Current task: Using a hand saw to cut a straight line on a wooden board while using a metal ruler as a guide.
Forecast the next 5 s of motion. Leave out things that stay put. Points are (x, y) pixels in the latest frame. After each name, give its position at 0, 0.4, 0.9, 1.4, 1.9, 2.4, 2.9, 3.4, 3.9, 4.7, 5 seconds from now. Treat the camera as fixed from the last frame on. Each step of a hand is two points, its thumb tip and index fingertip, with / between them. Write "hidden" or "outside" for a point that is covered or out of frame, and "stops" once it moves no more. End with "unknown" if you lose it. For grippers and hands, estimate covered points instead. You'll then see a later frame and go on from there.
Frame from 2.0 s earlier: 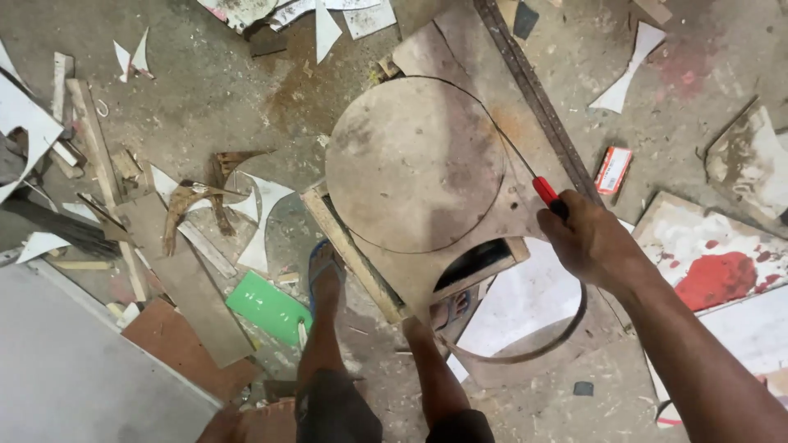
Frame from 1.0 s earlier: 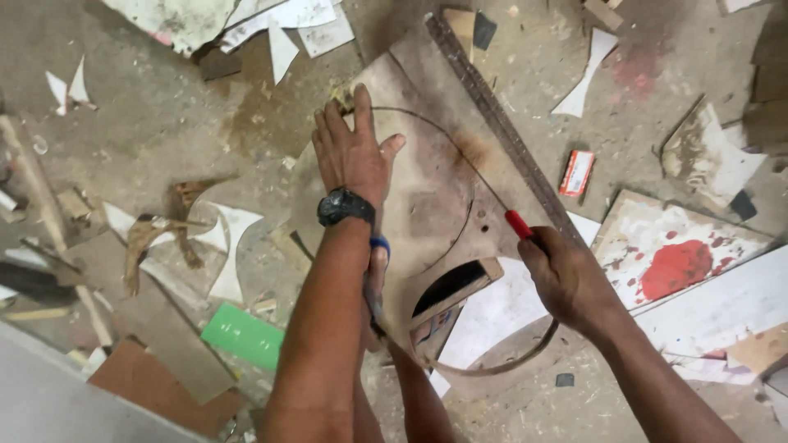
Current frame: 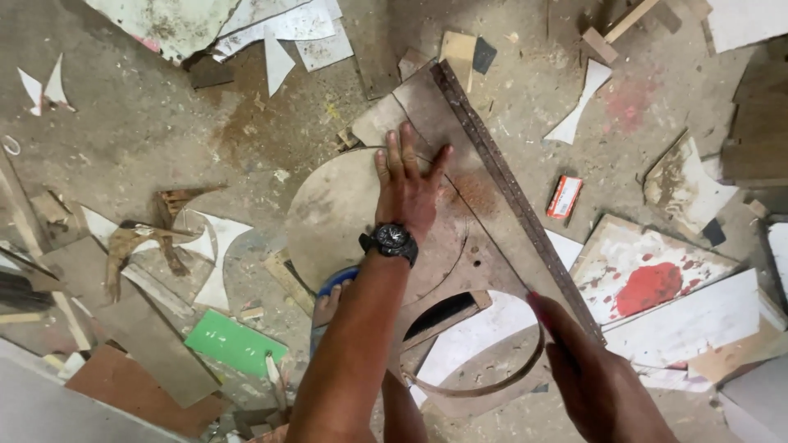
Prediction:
red-handled hand saw: (532, 297) (487, 238) (556, 303) (488, 235) (463, 206) (479, 224) (536, 293) (517, 274) (470, 222) (515, 271) (463, 212)
right hand: (552, 347)/(535, 296) (499, 270)/(486, 235) (572, 340)/(552, 291) (506, 265)/(490, 227) (478, 233)/(465, 197) (496, 260)/(482, 230) (550, 326)/(539, 279) (534, 314)/(520, 270) (487, 257)/(475, 219) (534, 313)/(518, 266) (488, 252)/(475, 217)

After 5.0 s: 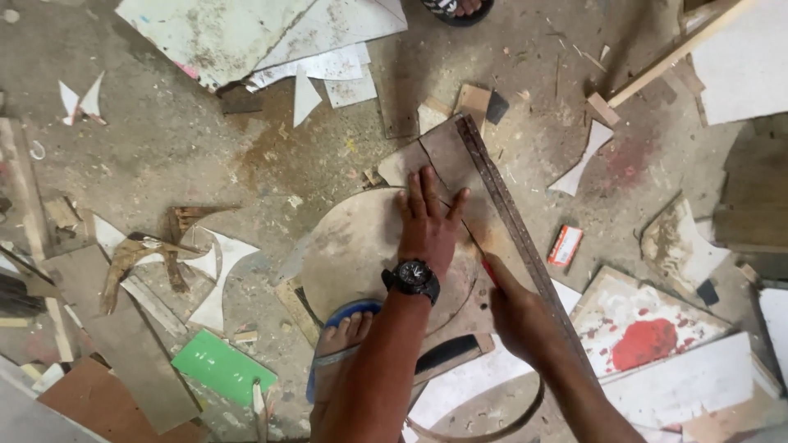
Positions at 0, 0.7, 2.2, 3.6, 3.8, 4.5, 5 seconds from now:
red-handled hand saw: (485, 261) (482, 252) (487, 257) (527, 296) (552, 348) (532, 324) (550, 360)
right hand: (508, 302)/(496, 267) (486, 284)/(477, 245) (496, 292)/(486, 250) (547, 335)/(527, 294) (566, 381)/(554, 332) (547, 365)/(532, 317) (561, 393)/(548, 345)

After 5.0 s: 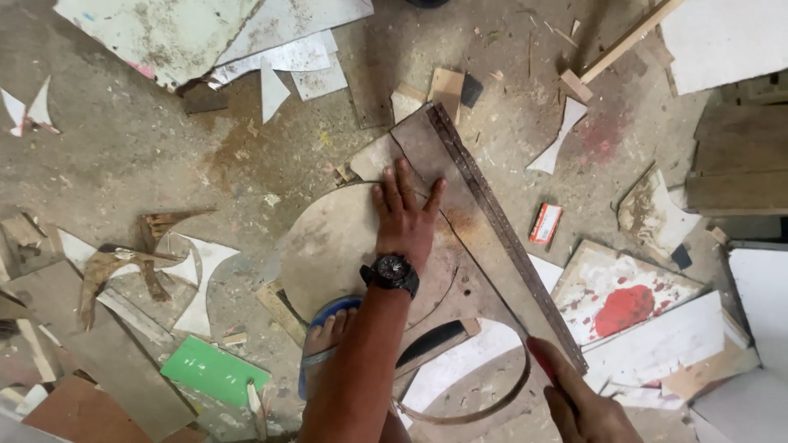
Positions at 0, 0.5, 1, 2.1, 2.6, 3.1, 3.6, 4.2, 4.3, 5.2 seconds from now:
red-handled hand saw: (532, 345) (480, 269) (464, 245) (480, 278) (531, 341) (490, 287) (458, 242) (474, 271) (462, 253) (486, 283)
right hand: (543, 377)/(530, 330) (495, 303)/(479, 261) (475, 275)/(465, 236) (501, 318)/(486, 275) (541, 380)/(528, 327) (503, 327)/(492, 282) (462, 278)/(457, 239) (492, 309)/(480, 266) (477, 282)/(466, 243) (504, 325)/(488, 281)

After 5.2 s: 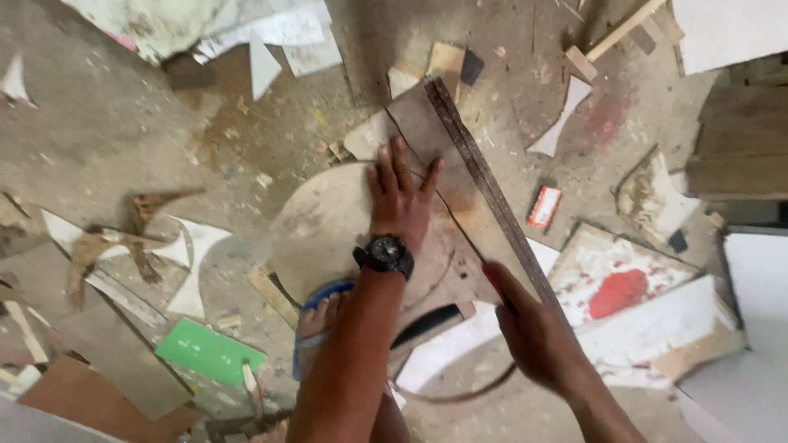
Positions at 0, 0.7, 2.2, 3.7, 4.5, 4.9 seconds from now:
red-handled hand saw: (486, 268) (498, 283) (457, 228) (499, 287) (521, 325) (456, 224)
left hand: (424, 201)/(443, 155) (421, 200)/(443, 156) (419, 179)/(439, 150) (425, 203)/(441, 159) (423, 189)/(440, 157) (419, 186)/(439, 152)
right hand: (504, 311)/(488, 266) (515, 319)/(500, 276) (466, 264)/(456, 222) (516, 330)/(502, 282) (533, 368)/(521, 315) (466, 264)/(456, 224)

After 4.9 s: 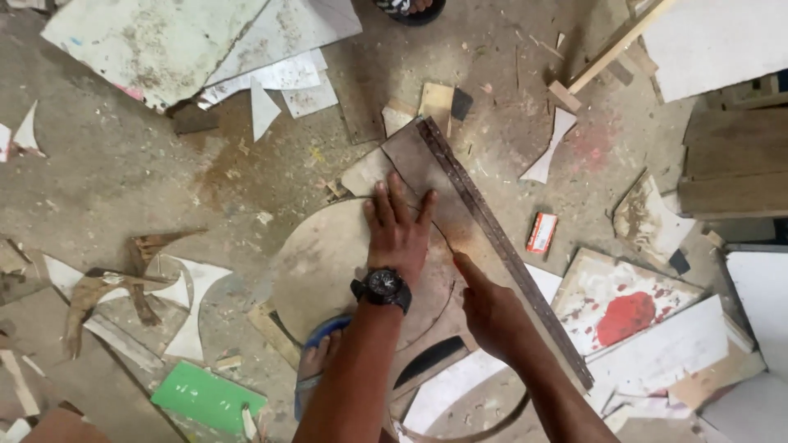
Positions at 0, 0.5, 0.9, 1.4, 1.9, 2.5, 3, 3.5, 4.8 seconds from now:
red-handled hand saw: (457, 258) (452, 264) (526, 367) (489, 321) (454, 264) (453, 262) (453, 266) (503, 344) (508, 363)
right hand: (469, 299)/(457, 259) (462, 291)/(450, 256) (539, 405)/(522, 353) (502, 355)/(486, 307) (468, 297)/(455, 264) (468, 300)/(454, 262) (471, 299)/(459, 263) (497, 357)/(483, 309) (507, 380)/(496, 328)

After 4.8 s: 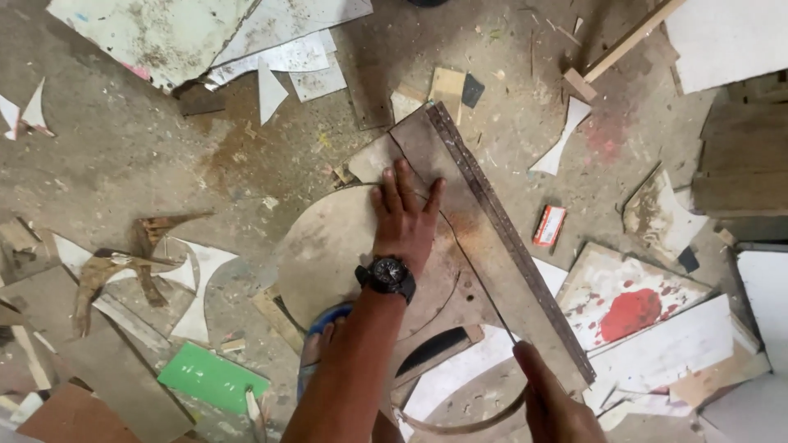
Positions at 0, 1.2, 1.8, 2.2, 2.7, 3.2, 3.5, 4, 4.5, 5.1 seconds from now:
red-handled hand saw: (518, 349) hidden (530, 358) (474, 272) (493, 305) (496, 306) (498, 302) (504, 309) (504, 315) (486, 309)
wooden board with circular cuts and a metal strip: (432, 279) (433, 277) (436, 283) (437, 285) (436, 284) (437, 296) (437, 296) (439, 297) (441, 310) (435, 314)
left hand: (426, 214)/(443, 177) (432, 216)/(447, 178) (433, 220)/(447, 181) (424, 212)/(447, 178) (430, 210)/(450, 178) (369, 238)/(331, 178) (366, 239)/(321, 201) (352, 222)/(316, 214) (361, 265)/(310, 223) (351, 289)/(296, 271)

